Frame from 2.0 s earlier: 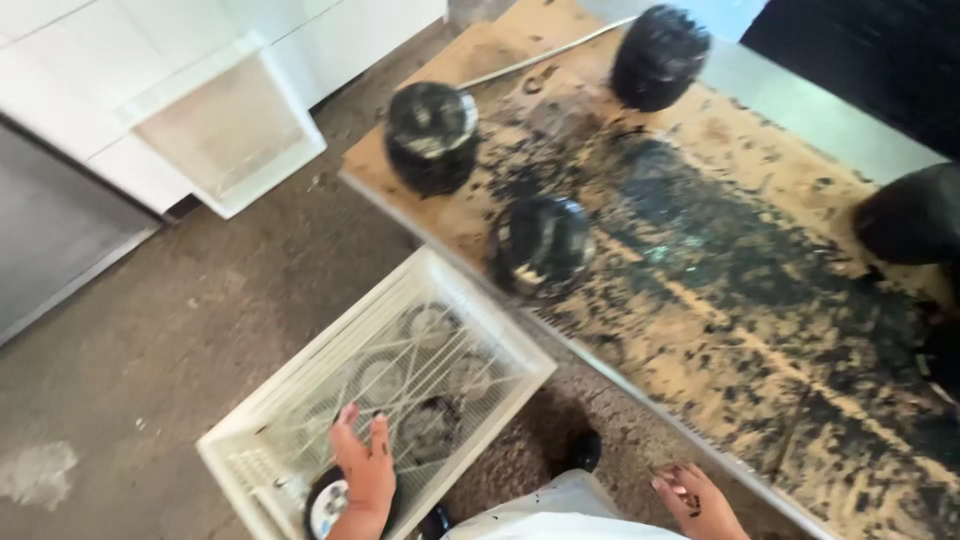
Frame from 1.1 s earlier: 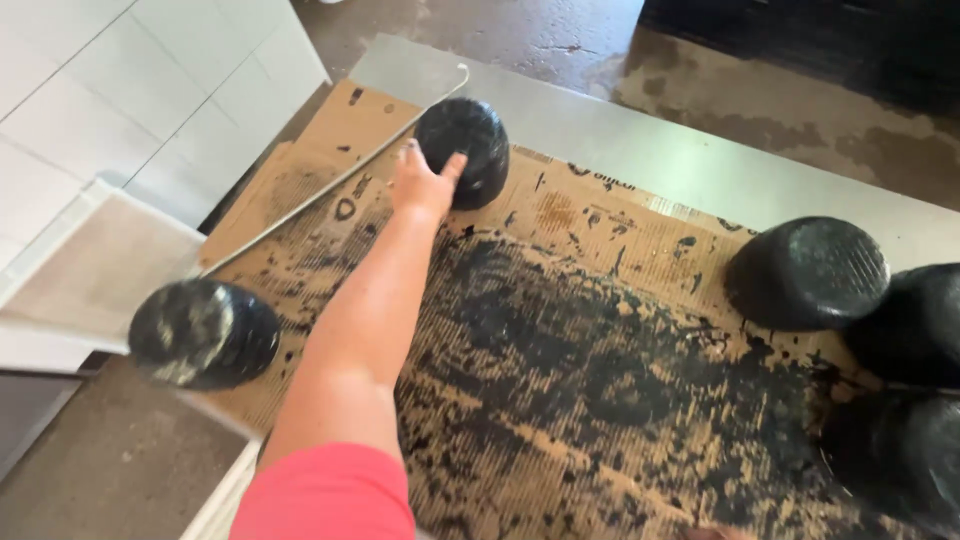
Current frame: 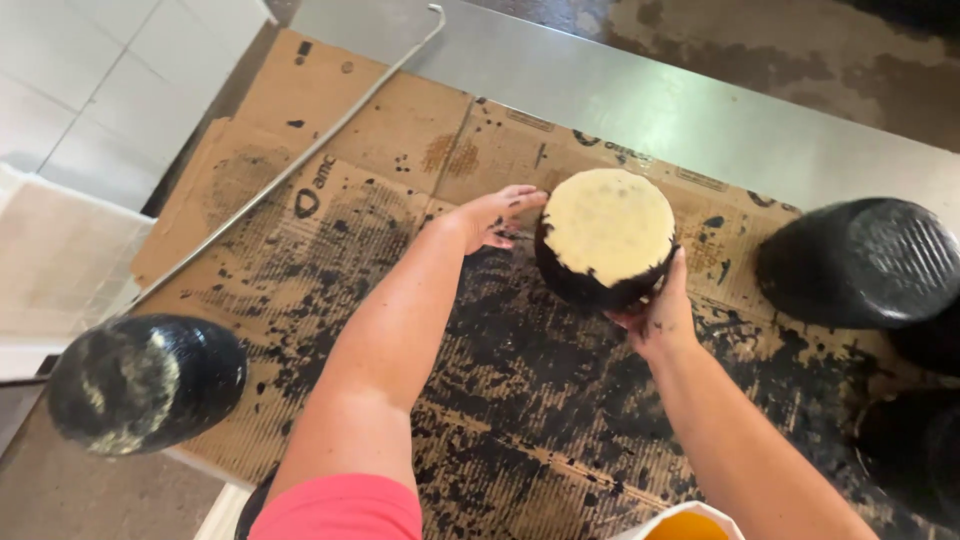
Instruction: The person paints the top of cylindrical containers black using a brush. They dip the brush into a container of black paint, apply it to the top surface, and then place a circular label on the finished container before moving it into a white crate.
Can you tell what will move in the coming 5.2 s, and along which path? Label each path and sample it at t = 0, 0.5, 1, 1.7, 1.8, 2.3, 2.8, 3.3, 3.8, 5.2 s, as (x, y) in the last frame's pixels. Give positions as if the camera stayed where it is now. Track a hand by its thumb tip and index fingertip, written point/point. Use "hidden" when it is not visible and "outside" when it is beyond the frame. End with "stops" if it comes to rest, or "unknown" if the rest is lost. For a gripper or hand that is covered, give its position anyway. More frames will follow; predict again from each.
black-coated cylindrical cheese wheel: (606, 240) (702, 354) outside outside outside outside stops
left hand: (542, 193)/(530, 179) (654, 323)/(632, 288) outside outside outside outside outside outside outside outside
right hand: (678, 235)/(657, 249) (822, 377)/(739, 354) outside outside outside outside outside outside outside outside

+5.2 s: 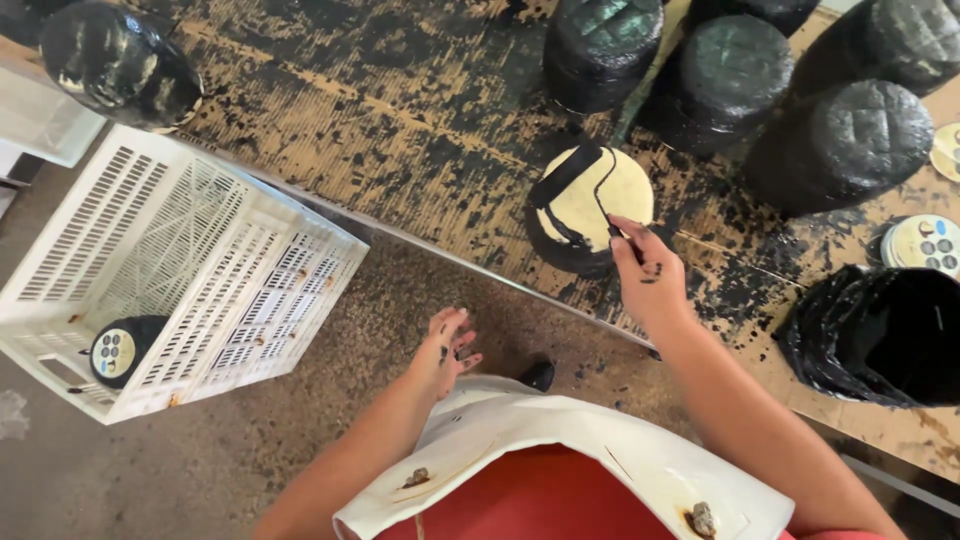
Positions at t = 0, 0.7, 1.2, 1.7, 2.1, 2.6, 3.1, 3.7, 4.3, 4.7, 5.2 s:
small black paint roller: (585, 177) (561, 209) (569, 191) (575, 136) (617, 128) (579, 155) (576, 134) (642, 135) (670, 177) (583, 249) (613, 265)
left hand: (458, 311)/(454, 309) (381, 290)/(383, 289) (356, 281)/(364, 279) (372, 287)/(379, 284) (386, 288)/(392, 287) (401, 303)/(400, 300) (408, 288)/(407, 288) (427, 273)/(424, 270) (408, 267)/(408, 264) (373, 279)/(377, 275) (356, 284)/(361, 280)
right hand: (619, 251)/(616, 227) (585, 288)/(582, 261) (579, 280)/(593, 254) (598, 210)/(605, 196) (674, 190)/(665, 173) (657, 140)/(640, 139) (647, 138)/(643, 137) (693, 192)/(692, 200) (689, 251)/(691, 264) (601, 323)/(606, 317) (637, 337)/(636, 327)

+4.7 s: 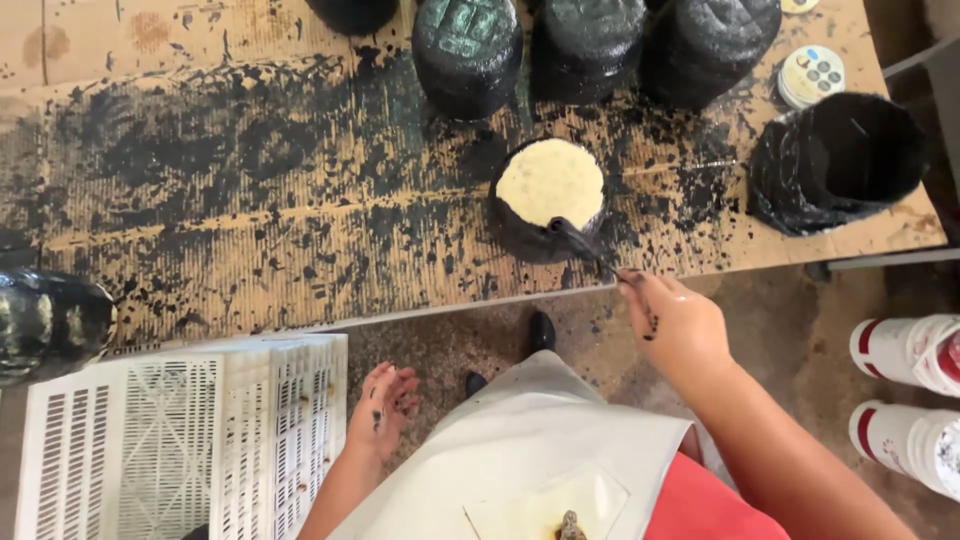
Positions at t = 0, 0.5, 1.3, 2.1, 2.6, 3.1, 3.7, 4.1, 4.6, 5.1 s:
small black paint roller: (578, 240) (606, 235) (646, 178) (533, 114) (556, 104) (604, 151) (515, 148) (518, 155) (566, 121) (777, 32)
left hand: (392, 372)/(391, 364) (379, 386)/(379, 378) (454, 359)/(449, 353) (473, 369)/(464, 363) (483, 348)/(475, 344) (472, 358)/(466, 351) (477, 362)/(470, 358) (465, 370)/(458, 365) (460, 370)/(455, 361) (462, 351)/(455, 344)
right hand: (629, 292)/(627, 284) (661, 284)/(653, 275) (699, 217)/(681, 207) (597, 119)/(582, 117) (627, 113)/(612, 115) (683, 176)/(669, 172) (587, 144)/(579, 144) (589, 141)/(583, 146) (631, 123)/(619, 122) (839, 97)/(828, 88)

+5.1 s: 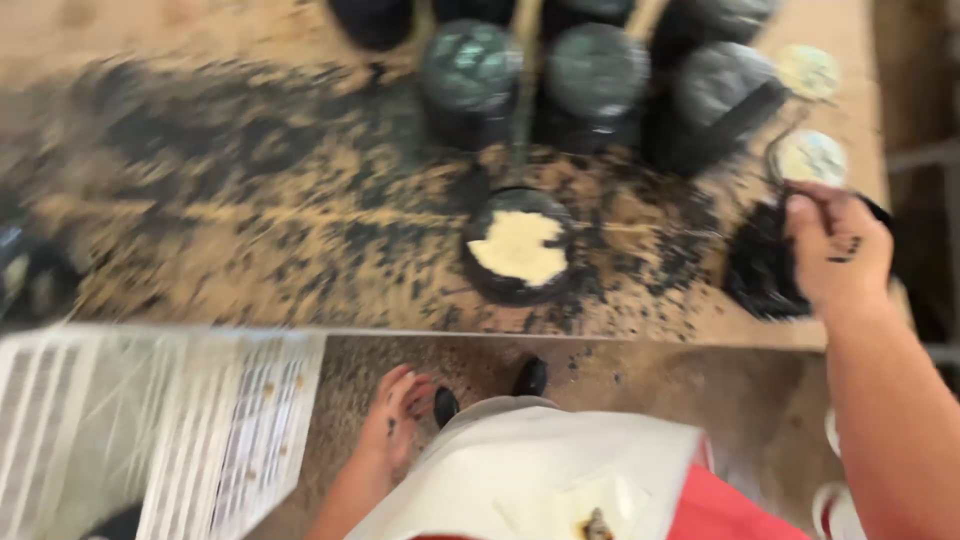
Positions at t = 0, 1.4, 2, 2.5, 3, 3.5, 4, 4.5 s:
small black paint roller: (750, 127) (814, 237) (821, 234) (865, 248) (574, 177) (596, 218) (574, 256) (497, 211)
left hand: (409, 377)/(406, 367) (462, 373)/(457, 362) (461, 348)/(455, 339) (451, 348)/(447, 340) (412, 361)/(409, 355) (383, 354)/(383, 347) (391, 305)/(389, 300) (390, 297)/(391, 293)
right hand: (799, 202)/(792, 191) (843, 276)/(837, 276) (841, 285)/(833, 282) (874, 302)/(867, 298) (627, 216)/(615, 207) (652, 264)/(644, 253) (618, 312)/(619, 300) (536, 269)/(533, 260)

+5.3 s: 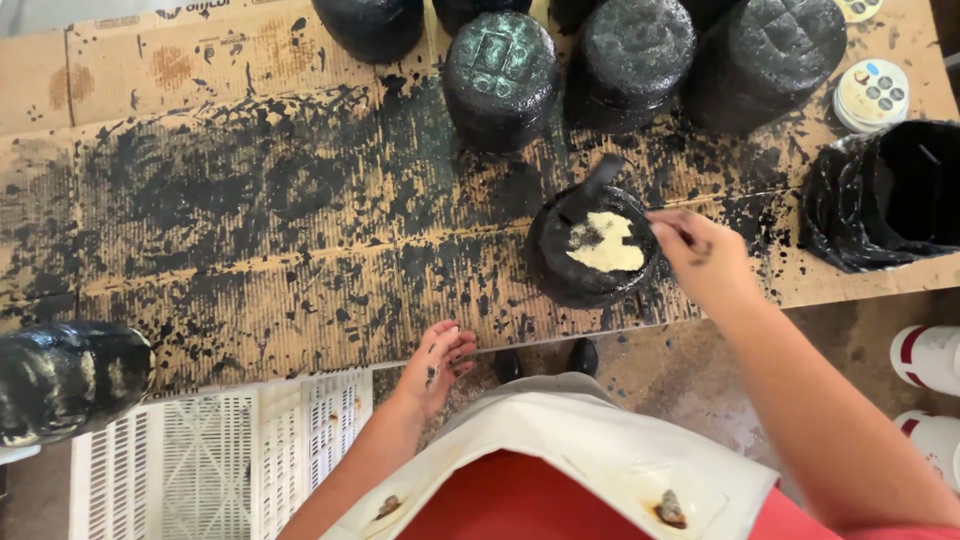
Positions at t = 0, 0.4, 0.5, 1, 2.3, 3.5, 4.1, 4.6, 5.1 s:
small black paint roller: (602, 185) (652, 214) (608, 195) (624, 233) (582, 240) (599, 277) (652, 211) (657, 218) (665, 223)
left hand: (455, 329)/(456, 323) (450, 326)/(453, 319) (458, 320)/(458, 314) (472, 314)/(470, 306) (516, 335)/(501, 319) (511, 333)/(499, 321) (510, 326)/(498, 312) (510, 323)/(499, 309) (503, 326)/(496, 312)
right hand: (662, 234)/(654, 226) (706, 266)/(696, 251) (667, 257)/(661, 243) (687, 290)/(686, 277) (654, 250)/(661, 249) (678, 292)/(674, 279) (697, 270)/(693, 254) (710, 271)/(701, 256) (719, 278)/(722, 266)

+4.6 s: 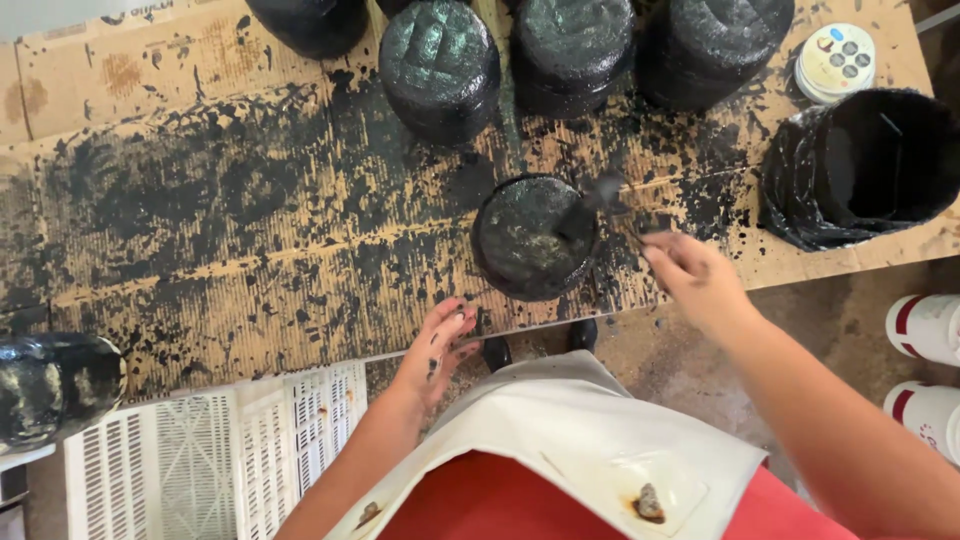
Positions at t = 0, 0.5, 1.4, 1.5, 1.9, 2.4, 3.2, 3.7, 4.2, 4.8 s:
small black paint roller: (598, 207) (608, 211) (537, 207) (574, 240) (618, 239) (560, 320) (711, 285) (845, 225) (834, 236) (834, 236)
left hand: (460, 319)/(454, 304) (453, 322)/(452, 308) (425, 331)/(427, 316) (419, 333)/(421, 318) (416, 334)/(418, 318) (402, 349)/(405, 330) (435, 334)/(434, 318) (445, 305)/(438, 298) (457, 308)/(446, 306) (429, 350)/(447, 355)
right hand: (650, 260)/(642, 245) (661, 266)/(665, 254) (586, 264)/(584, 249) (629, 290)/(628, 274) (654, 303)/(651, 297) (598, 370)/(592, 361) (754, 346)/(747, 330) (826, 273)/(838, 264) (909, 250)/(915, 247) outside

